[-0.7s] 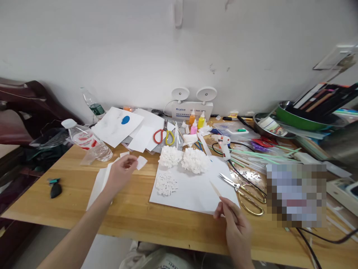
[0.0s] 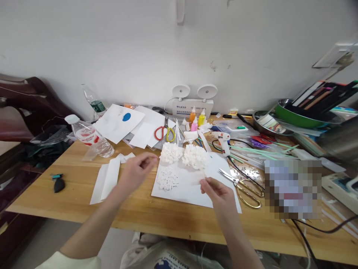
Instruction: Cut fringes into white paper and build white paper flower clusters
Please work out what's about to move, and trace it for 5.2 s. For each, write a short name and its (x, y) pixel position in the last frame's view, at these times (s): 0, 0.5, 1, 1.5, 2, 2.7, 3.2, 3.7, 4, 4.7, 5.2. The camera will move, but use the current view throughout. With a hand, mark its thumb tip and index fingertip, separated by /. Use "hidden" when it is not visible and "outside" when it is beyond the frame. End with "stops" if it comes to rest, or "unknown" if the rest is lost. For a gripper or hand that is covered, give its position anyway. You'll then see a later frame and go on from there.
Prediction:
small white tissue paper square: (199, 177) (205, 180) (202, 183) (205, 188) (204, 188) (207, 187) stops
left hand: (154, 160)/(155, 160) (120, 148)/(119, 154) (198, 180)/(199, 177) (201, 181)/(204, 183) (201, 181)/(204, 181) (201, 185)/(208, 183) (206, 191)/(211, 185) (205, 189)/(210, 184) (204, 189)/(210, 184) stops
right hand: (201, 181)/(200, 186) (207, 182)/(206, 186) (207, 186)/(205, 196) (212, 188)/(210, 201) (211, 187)/(208, 198) (210, 186)/(208, 189) (210, 186)/(209, 190) (211, 185)/(207, 189) (211, 185)/(207, 190) (210, 185)/(209, 196) (210, 186)/(209, 196)

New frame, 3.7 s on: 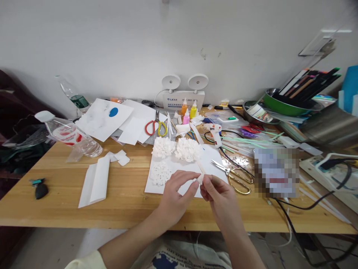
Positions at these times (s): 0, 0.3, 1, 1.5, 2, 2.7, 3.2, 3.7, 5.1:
right hand: (203, 178)/(199, 182) (203, 178)/(199, 184) (202, 178)/(201, 189) (202, 179)/(202, 189) (202, 179)/(200, 187) (202, 179)/(200, 187) (201, 178)/(198, 187) stops

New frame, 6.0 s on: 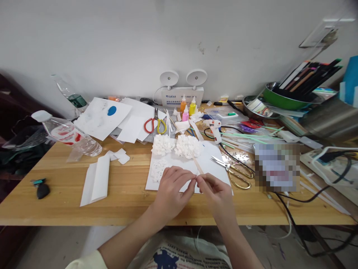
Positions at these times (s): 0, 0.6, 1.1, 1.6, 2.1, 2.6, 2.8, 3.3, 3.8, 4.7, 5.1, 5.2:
small white tissue paper square: (196, 180) (196, 182) (196, 182) (195, 182) (193, 185) (192, 180) (192, 181) (193, 180) (193, 181) (193, 182) (190, 176) (188, 175)
left hand: (193, 180)/(197, 180) (194, 184)/(198, 179) (193, 183)/(198, 179) (193, 183)/(198, 179) (188, 179)/(188, 183) (188, 175)/(186, 167) (191, 177)/(186, 167) (195, 180)/(189, 170) (195, 179)/(190, 171) (190, 174)/(191, 178) (185, 171)/(185, 175) (183, 170)/(183, 174)

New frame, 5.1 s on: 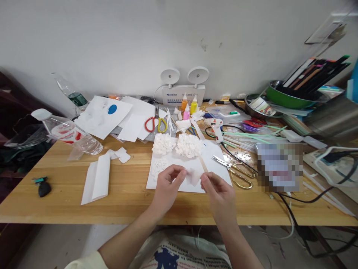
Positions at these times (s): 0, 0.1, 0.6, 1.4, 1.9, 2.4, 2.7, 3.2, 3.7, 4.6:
thin wooden stick: (205, 170) (206, 168) (224, 150) (226, 143) (212, 137) (199, 135) (196, 138) (190, 134) (187, 135) (198, 132)
small white tissue paper square: (191, 176) (189, 175) (165, 163) (187, 136) (180, 140) hidden hidden hidden hidden hidden
left hand: (186, 170)/(186, 175) (184, 169)/(184, 174) (160, 161)/(161, 164) (185, 137)/(186, 139) (176, 144)/(179, 142) (186, 171)/(192, 170) (186, 171)/(192, 170) (193, 184)/(196, 184) stops
right hand: (203, 176)/(200, 179) (204, 174)/(202, 179) (220, 154)/(219, 157) (217, 148)/(217, 136) (207, 139)/(203, 137) (195, 134)/(193, 138) (190, 136)/(189, 140) (186, 135)/(185, 140) (184, 136)/(186, 143) (195, 131)/(195, 138)

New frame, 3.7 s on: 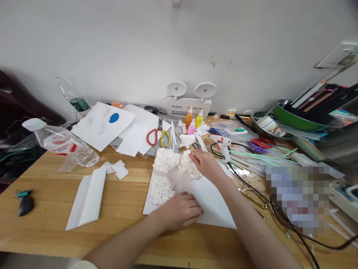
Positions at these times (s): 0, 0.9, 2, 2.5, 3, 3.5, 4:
thin wooden stick: (194, 154) (206, 152) (232, 175) (223, 200) (215, 199) (219, 204) (216, 210)
small white tissue paper square: hidden hidden hidden (204, 193) (201, 192) (200, 192) (194, 188)
left hand: (199, 216)/(202, 216) (199, 216)/(202, 215) (200, 216)/(203, 216) (204, 209)/(202, 193) (198, 196)/(197, 194) (196, 194)/(195, 194) (189, 186)/(187, 189)
right hand: (190, 154)/(192, 162) (203, 151)/(202, 158) (227, 175)/(228, 175) (207, 195)/(206, 194) (200, 196)/(206, 199) (203, 193)/(223, 205) (211, 185)/(202, 187)

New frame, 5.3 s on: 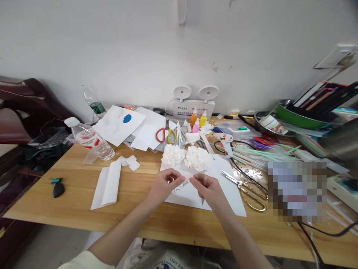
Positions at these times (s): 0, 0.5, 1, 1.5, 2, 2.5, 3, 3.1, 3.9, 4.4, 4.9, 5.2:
thin wooden stick: (202, 197) (205, 199) (200, 182) (195, 168) (191, 156) hidden hidden hidden hidden hidden hidden hidden
small white tissue paper square: (187, 178) (186, 178) (145, 163) (127, 167) (164, 157) (166, 161) (164, 162) (164, 162) hidden hidden (166, 165) (165, 162)
left hand: (185, 176)/(181, 182) (185, 174)/(184, 179) (146, 162)/(146, 163) (122, 163)/(123, 162) (163, 154)/(162, 157) (164, 154)/(164, 157) (161, 156)/(164, 157) (160, 157)/(163, 157) (160, 160)/(162, 161) (158, 166)/(165, 161) (163, 162)/(165, 158) (161, 160)/(164, 157)
right hand: (191, 177)/(192, 183) (191, 178)/(192, 183) (184, 177)/(185, 181) (146, 170)/(145, 176) (199, 144)/(191, 152) (168, 151)/(167, 156) (162, 153)/(164, 155) (162, 153)/(164, 156) (160, 155)/(161, 158) (158, 164)/(158, 164) (168, 173)/(165, 168) (184, 189)/(175, 181)

